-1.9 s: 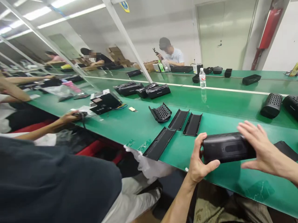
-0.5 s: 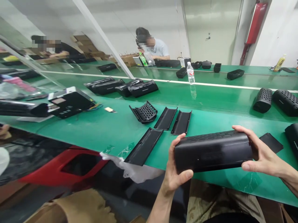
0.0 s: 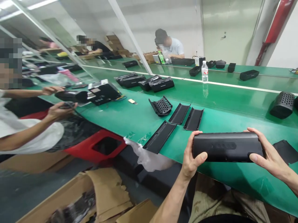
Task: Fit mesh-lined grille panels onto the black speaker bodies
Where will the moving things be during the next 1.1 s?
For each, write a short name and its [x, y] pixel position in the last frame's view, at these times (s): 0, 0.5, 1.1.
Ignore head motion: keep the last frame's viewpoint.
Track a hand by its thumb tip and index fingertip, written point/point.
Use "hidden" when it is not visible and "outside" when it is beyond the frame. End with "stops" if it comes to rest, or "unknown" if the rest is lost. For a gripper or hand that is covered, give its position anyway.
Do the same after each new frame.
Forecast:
black speaker body: [227, 147] [230, 151] [227, 155]
left hand: [204, 154]/[198, 132] [204, 145]/[203, 133] [204, 159]/[201, 133]
right hand: [249, 153]/[248, 130] [250, 141]/[244, 134] [244, 153]/[241, 140]

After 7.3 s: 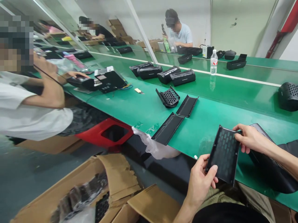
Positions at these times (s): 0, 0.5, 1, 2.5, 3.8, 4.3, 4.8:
black speaker body: [271, 164] [271, 164] [271, 164] [266, 152] [234, 140] [250, 140] [263, 134]
black mesh-lined grille panel: [224, 155] [224, 156] [227, 158] [218, 157] hidden hidden hidden
left hand: [219, 165]/[213, 159] [221, 166]/[214, 160] [213, 166]/[215, 165] [203, 148]/[228, 149] unknown
right hand: [236, 137]/[231, 134] [237, 137]/[231, 135] [236, 137]/[230, 135] [270, 139]/[269, 127] [246, 153]/[255, 119] [261, 157]/[273, 133] [260, 155]/[277, 121]

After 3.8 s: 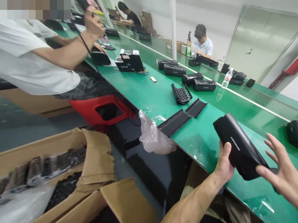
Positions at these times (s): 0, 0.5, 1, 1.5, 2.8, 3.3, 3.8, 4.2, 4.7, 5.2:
black speaker body: [240, 147] [253, 152] [270, 148] [250, 146] [233, 155] hidden hidden hidden hidden hidden
black mesh-lined grille panel: [174, 123] [174, 123] [174, 123] [174, 123] [174, 123] [174, 125] [198, 154] [228, 176] [232, 175] [231, 174]
right hand: [247, 161]/[260, 135] [259, 169]/[272, 151] [260, 166]/[277, 141] [253, 160]/[248, 137] unknown

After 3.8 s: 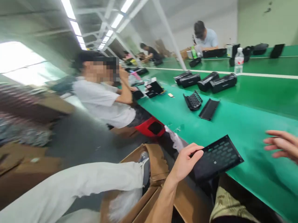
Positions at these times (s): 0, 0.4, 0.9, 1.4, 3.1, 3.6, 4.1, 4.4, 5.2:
black speaker body: [223, 83] [223, 83] [223, 83] [223, 83] [223, 83] [243, 91] [286, 108] [279, 165] [249, 177]
black mesh-lined grille panel: [217, 159] [259, 186] [265, 185] [264, 183] hidden hidden hidden [239, 167] hidden
left hand: [203, 149]/[205, 150] [238, 172]/[237, 164] [241, 170]/[241, 164] [238, 170]/[239, 162] unknown
right hand: [266, 145]/[258, 140] [271, 171]/[270, 173] [280, 171]/[274, 171] [278, 169]/[272, 168] [235, 108]/[236, 113] unknown

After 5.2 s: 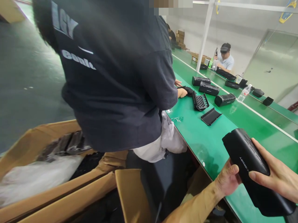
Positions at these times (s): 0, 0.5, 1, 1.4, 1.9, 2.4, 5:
black speaker body: [254, 170] [249, 156] [265, 164] [269, 168] [266, 166] [273, 177] hidden
black mesh-lined grille panel: [211, 116] [211, 116] [211, 116] [211, 116] [211, 116] [211, 116] [218, 160]
left hand: [238, 168]/[246, 152] [238, 157]/[240, 141] [234, 151]/[230, 124] [236, 152]/[241, 139] [247, 169]/[242, 140] [243, 175]/[239, 145] [209, 148]/[223, 156]
right hand: [250, 171]/[251, 140] [263, 179]/[276, 148] [271, 186]/[282, 166] outside [272, 189]/[268, 158] [279, 202]/[284, 178] [231, 117]/[230, 121]

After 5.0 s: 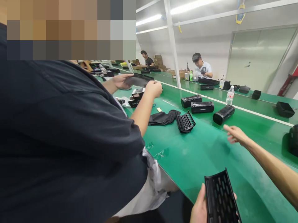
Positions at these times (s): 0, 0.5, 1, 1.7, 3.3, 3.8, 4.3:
black speaker body: [224, 115] [234, 116] [244, 135] outside hidden [277, 222] hidden
black mesh-lined grille panel: [222, 198] [224, 206] [228, 215] [244, 214] hidden hidden hidden
right hand: [223, 128]/[224, 132] [241, 111]/[237, 113] unknown

